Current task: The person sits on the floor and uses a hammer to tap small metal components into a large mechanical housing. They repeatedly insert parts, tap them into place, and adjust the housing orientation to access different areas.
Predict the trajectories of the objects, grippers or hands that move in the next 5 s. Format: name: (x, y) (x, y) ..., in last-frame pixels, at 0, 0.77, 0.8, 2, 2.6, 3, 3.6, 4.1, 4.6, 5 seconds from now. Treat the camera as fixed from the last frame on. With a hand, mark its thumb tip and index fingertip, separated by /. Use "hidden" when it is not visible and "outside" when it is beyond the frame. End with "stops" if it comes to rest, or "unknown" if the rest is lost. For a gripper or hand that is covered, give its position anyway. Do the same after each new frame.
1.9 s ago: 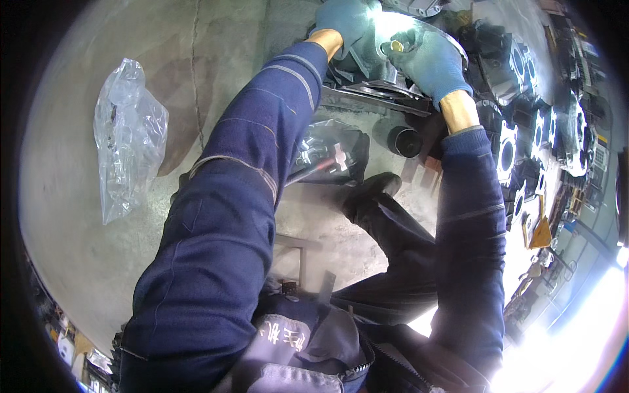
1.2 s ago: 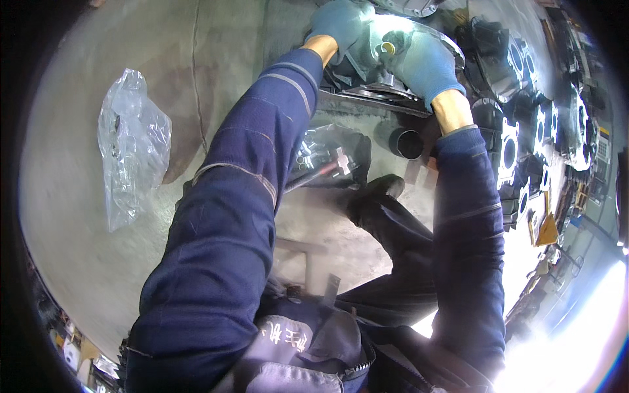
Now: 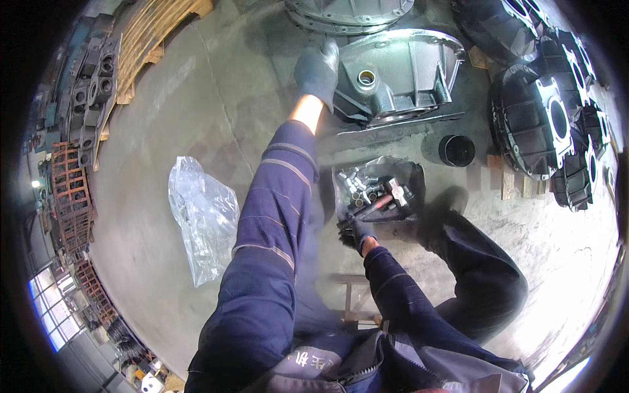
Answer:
red-handled hammer: (381, 201) (404, 200) (406, 199) (398, 85) (365, 206) (363, 216) (363, 216) (363, 216) (363, 216) (365, 209)
large grey metal housing: (395, 77) (397, 74) (398, 74) (397, 80) (378, 112) (391, 86) (398, 74) (391, 81) (392, 101) (395, 73)
steel driver punch: hidden hidden hidden hidden hidden hidden (420, 128) (372, 74) stops
left hand: (330, 39)/(324, 59) (336, 37)/(332, 58) (336, 37)/(333, 58) (340, 35)/(332, 50) (327, 30)/(324, 44) (320, 31)/(312, 41) (335, 38)/(331, 58) (342, 39)/(338, 54) (340, 29)/(334, 44) (336, 38)/(328, 55)
right hand: (348, 209)/(339, 220) (397, 228)/(396, 229) (399, 231)/(398, 230) (418, 132)/(433, 125) (365, 219)/(362, 225) (395, 192)/(402, 188) (422, 140)/(425, 138) (374, 71)/(377, 58) (400, 141)/(421, 127) (358, 238)/(354, 241)

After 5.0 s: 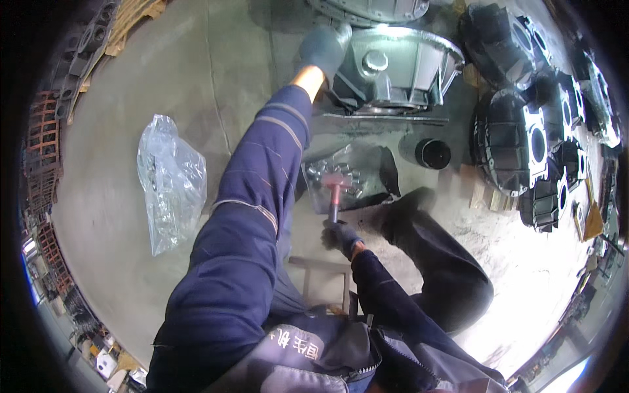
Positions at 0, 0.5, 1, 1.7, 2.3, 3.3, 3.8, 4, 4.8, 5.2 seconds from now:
red-handled hammer: (335, 195) (470, 117) (437, 53) hidden hidden hidden hidden (453, 76) (504, 25) (408, 78)
left hand: (347, 24)/(333, 38) (359, 22)/(349, 33) (362, 23)/(353, 34) (362, 23)/(352, 34) (362, 24)/(352, 33) (361, 24)/(354, 33) (364, 25)/(353, 33) (364, 26)/(353, 33) (359, 22)/(348, 34) (353, 21)/(341, 32)
right hand: (324, 222)/(319, 225) (453, 187)/(456, 175) (447, 136)/(458, 126) (554, 64)/(552, 62) (533, 74)/(540, 71) (551, 58)/(541, 52) (549, 54)/(550, 53) (448, 111)/(451, 102) (494, 97)/(510, 92) (431, 133)/(445, 122)

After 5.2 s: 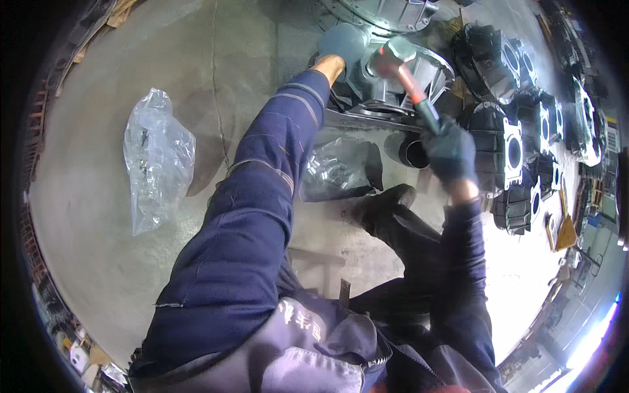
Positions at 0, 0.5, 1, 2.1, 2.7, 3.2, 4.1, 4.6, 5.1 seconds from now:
red-handled hammer: (408, 81) (402, 90) (405, 87) (344, 185) stops
large grey metal housing: (391, 79) (391, 79) (394, 81) (382, 81) (380, 81) (371, 82) (394, 81) (381, 69) (382, 72)
steel driver punch: (382, 67) (382, 67) (382, 67) (382, 67) (378, 148) hidden hidden hidden hidden
left hand: (365, 25)/(351, 33) (372, 32)/(358, 39) (369, 28)/(355, 36) (339, 52)/(335, 38) (327, 38)/(313, 48) (320, 34)/(313, 48) (377, 24)/(348, 32) (389, 20)/(356, 32) (400, 27)/(363, 35)
right hand: (423, 130)/(434, 122) (411, 133)/(425, 129) (409, 134)/(421, 137) (377, 102)/(395, 86) (360, 149)/(369, 142) (361, 114)/(357, 107) (401, 107)/(387, 97) (413, 102)/(387, 93) (404, 107)/(382, 98)

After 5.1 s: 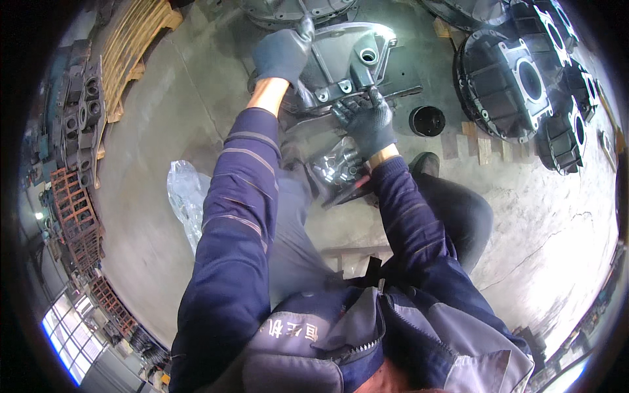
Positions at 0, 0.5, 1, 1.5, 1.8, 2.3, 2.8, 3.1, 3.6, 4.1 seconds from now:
large grey metal housing: (336, 65) (340, 73) (327, 109) (338, 72) (341, 72) (322, 76) stops
left hand: (312, 18)/(294, 44) (327, 23)/(304, 42) (325, 25)/(309, 31) (331, 23)/(313, 38) (330, 28)/(312, 41) (372, 87)/(375, 76) (377, 113)/(394, 91) (378, 105)/(387, 77) (385, 112)/(392, 79) (385, 111)/(396, 86)
right hand: (375, 88)/(351, 89) (390, 136)/(383, 139) (372, 165)/(374, 161) (362, 165)/(365, 163) (363, 156)/(366, 154) (398, 115)/(400, 92) (397, 135)/(403, 103) (401, 123)/(401, 94) (406, 119)/(405, 94) (406, 118)/(405, 93)

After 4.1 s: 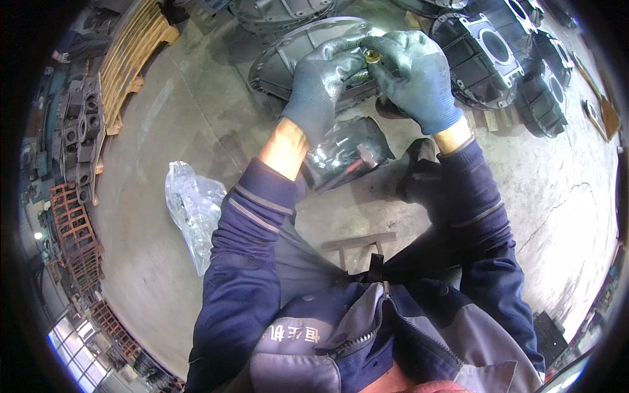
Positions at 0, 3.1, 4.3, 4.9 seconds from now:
large grey metal housing: (311, 57) (325, 55) stops
brass-lined metal bushing: (372, 56) (373, 36) (359, 38) (359, 38)
left hand: (358, 57)/(365, 40) (316, 16)/(302, 29) stops
right hand: (377, 63)/(371, 41) (376, 42)/(377, 30) (357, 42)/(363, 32) (359, 42)/(362, 31)

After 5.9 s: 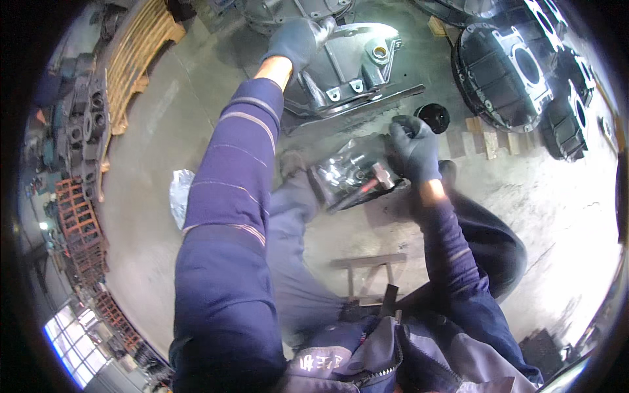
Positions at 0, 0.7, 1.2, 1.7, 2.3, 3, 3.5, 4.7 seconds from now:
red-handled hammer: (369, 186) (369, 186) (369, 186) (369, 186) (369, 186) (369, 186) (369, 187) (399, 55)
right hand: (391, 122)/(393, 118) (318, 140)/(325, 132) (380, 66)/(393, 44) (377, 60)/(389, 46) (378, 58)/(388, 47) (373, 173)/(378, 176) (349, 189)/(351, 199) (417, 90)/(435, 84)

